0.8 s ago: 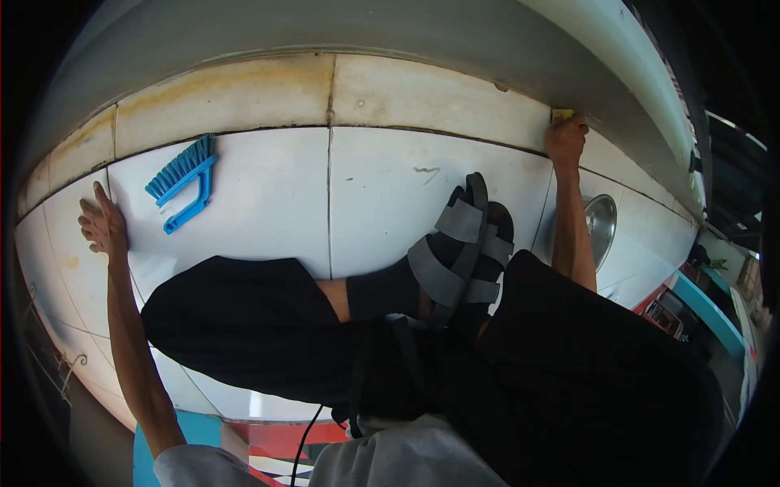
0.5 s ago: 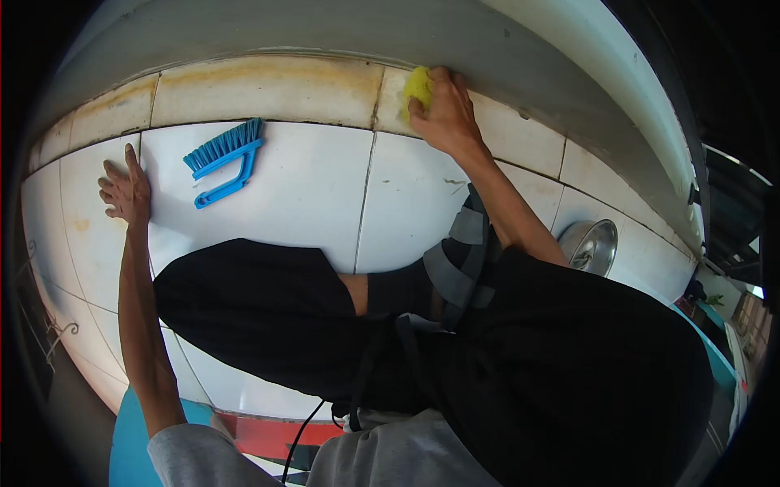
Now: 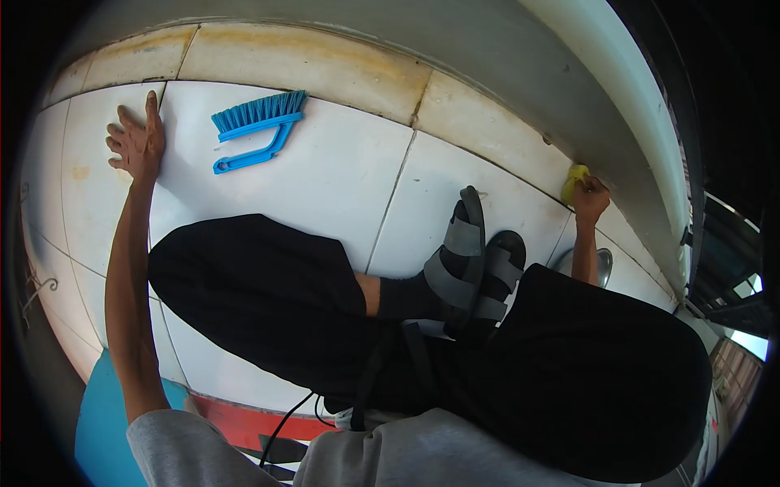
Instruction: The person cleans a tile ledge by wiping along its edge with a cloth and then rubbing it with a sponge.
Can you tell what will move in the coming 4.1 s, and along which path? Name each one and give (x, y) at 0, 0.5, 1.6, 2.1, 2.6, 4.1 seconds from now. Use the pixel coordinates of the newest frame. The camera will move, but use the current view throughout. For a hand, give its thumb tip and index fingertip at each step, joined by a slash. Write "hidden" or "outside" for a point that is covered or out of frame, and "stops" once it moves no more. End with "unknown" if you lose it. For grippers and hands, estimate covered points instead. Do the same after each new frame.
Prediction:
yellow round smiley sponge: (575, 183) (343, 67) (457, 107) (514, 126) (496, 111) (335, 117)
left hand: (156, 93)/(119, 105) (157, 94)/(117, 106) (158, 94)/(120, 104) (160, 92)/(120, 104) (159, 93)/(120, 103) (131, 114)/(130, 96)
right hand: (580, 178)/(584, 172) (349, 62)/(346, 51) (461, 111)/(463, 86) (501, 128)/(516, 120) (491, 108)/(503, 93) (608, 283)/(614, 272)

